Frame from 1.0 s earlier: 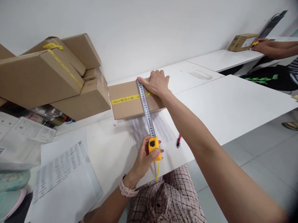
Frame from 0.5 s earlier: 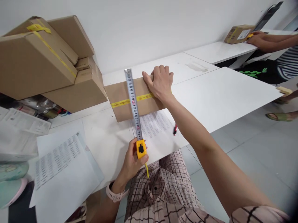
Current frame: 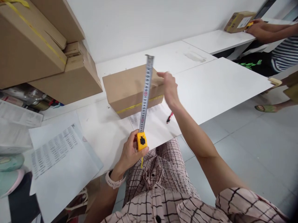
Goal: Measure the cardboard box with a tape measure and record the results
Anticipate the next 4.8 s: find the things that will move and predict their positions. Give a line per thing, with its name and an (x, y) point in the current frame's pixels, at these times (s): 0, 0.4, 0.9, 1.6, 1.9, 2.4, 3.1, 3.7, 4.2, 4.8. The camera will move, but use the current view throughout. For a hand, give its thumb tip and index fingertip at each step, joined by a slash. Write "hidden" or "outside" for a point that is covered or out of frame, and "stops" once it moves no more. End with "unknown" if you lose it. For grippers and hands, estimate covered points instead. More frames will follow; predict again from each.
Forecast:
yellow tape measure: (142, 141) (150, 154) (138, 125) (123, 87) stops
red and black pen: (170, 117) (169, 117) (169, 118) (179, 113) (162, 109) (162, 106) stops
left hand: (148, 149)/(141, 133) (157, 163)/(147, 137) unknown
right hand: (162, 77)/(155, 75) (184, 93)/(170, 103) (167, 110)/(171, 108) (170, 108)/(172, 110) (149, 107)/(151, 112) (151, 108)/(157, 111) stops

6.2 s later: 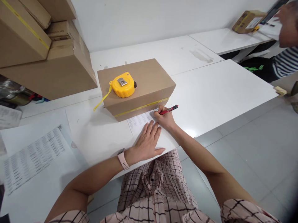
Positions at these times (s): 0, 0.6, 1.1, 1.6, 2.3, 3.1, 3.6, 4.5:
yellow tape measure: (123, 85) (123, 85) (127, 93) (135, 92) (113, 106) (91, 120) (150, 139) (98, 146)
red and black pen: (166, 111) (180, 118) (175, 123) stops
right hand: (156, 113)/(161, 115) (177, 112)/(174, 111) (189, 111)/(186, 103) (163, 77)/(154, 87) (162, 80)/(167, 81) (167, 68)/(172, 74) (136, 64)/(138, 70) (187, 83)/(176, 83)

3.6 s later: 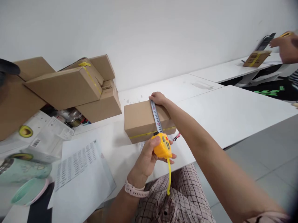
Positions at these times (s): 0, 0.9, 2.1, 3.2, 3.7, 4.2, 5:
cardboard box with yellow tape: (147, 121) (147, 121) (148, 118) (148, 119) (150, 121) (150, 116) (150, 114)
yellow tape measure: (162, 146) (123, 153) (165, 179) (131, 196) (119, 149) (129, 140) (165, 199)
left hand: (161, 137)/(167, 137) (126, 150)/(121, 143) (171, 182)/(169, 164) (127, 209)/(135, 170) (117, 149)/(120, 141) (131, 139)/(128, 134) (170, 216)/(168, 178)
right hand: (150, 97)/(152, 100) (184, 106)/(179, 106) (166, 101)/(155, 92) (165, 102)/(156, 93) (175, 105)/(178, 95) (175, 112)/(176, 104) (213, 128)/(201, 125)

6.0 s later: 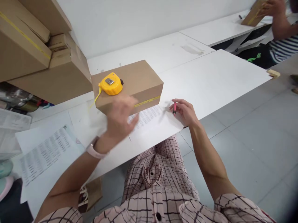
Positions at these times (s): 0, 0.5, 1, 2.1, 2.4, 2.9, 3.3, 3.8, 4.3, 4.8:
red and black pen: (175, 108) (162, 111) (166, 110) (164, 111) (165, 111) (165, 110) (165, 110) (165, 109) (165, 109) (176, 109)
left hand: (139, 114)/(137, 100) (159, 143)/(161, 128) stops
right hand: (175, 104)/(172, 102) (156, 108)/(153, 114) (153, 112)/(160, 116) (154, 115)/(160, 117) (153, 114)/(159, 117) (154, 114)/(160, 116) (154, 114)/(160, 116) (154, 114)/(160, 116) (155, 114)/(160, 116) (170, 103)/(169, 102)

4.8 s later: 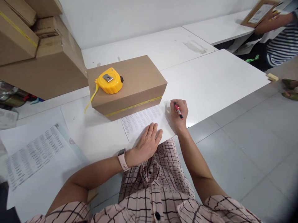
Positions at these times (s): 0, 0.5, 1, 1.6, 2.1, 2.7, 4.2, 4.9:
cardboard box with yellow tape: (128, 87) (128, 87) (128, 87) (128, 87) (128, 87) (128, 87) (128, 87) (125, 95)
yellow tape measure: (110, 81) (109, 81) (127, 93) (63, 87) (73, 90) (75, 89) (152, 127) (86, 113)
red and black pen: (178, 111) (165, 114) stops
left hand: (157, 143)/(161, 129) (132, 102)/(124, 85) (128, 88)/(124, 78) (44, 78)/(55, 80) (55, 82)/(65, 83) (60, 80)/(73, 85) (148, 123)/(152, 121) (78, 123)/(79, 111)
right hand: (172, 104)/(170, 102) (173, 107)/(170, 98) (174, 99)/(164, 95) (161, 55)/(166, 56) (149, 67)/(153, 73) (149, 67)/(156, 75) (116, 62)/(127, 64) (156, 75)/(156, 63)

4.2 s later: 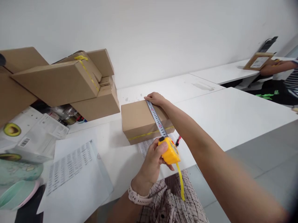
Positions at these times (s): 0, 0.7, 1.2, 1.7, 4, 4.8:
cardboard box with yellow tape: (145, 120) (150, 122) (148, 116) (148, 112) (150, 115) (150, 115)
yellow tape measure: (169, 151) (118, 133) (125, 139) (170, 163) (156, 174) (165, 177)
left hand: (168, 142)/(170, 143) (120, 136)/(118, 129) (133, 140)/(126, 128) (176, 164)/(170, 154) (161, 183)/(156, 162) (168, 189)/(157, 156)
right hand: (144, 99)/(150, 100) (172, 109)/(172, 101) (163, 94)/(158, 96) (157, 86)/(159, 96) (175, 119)/(174, 110) (178, 159)/(174, 164)

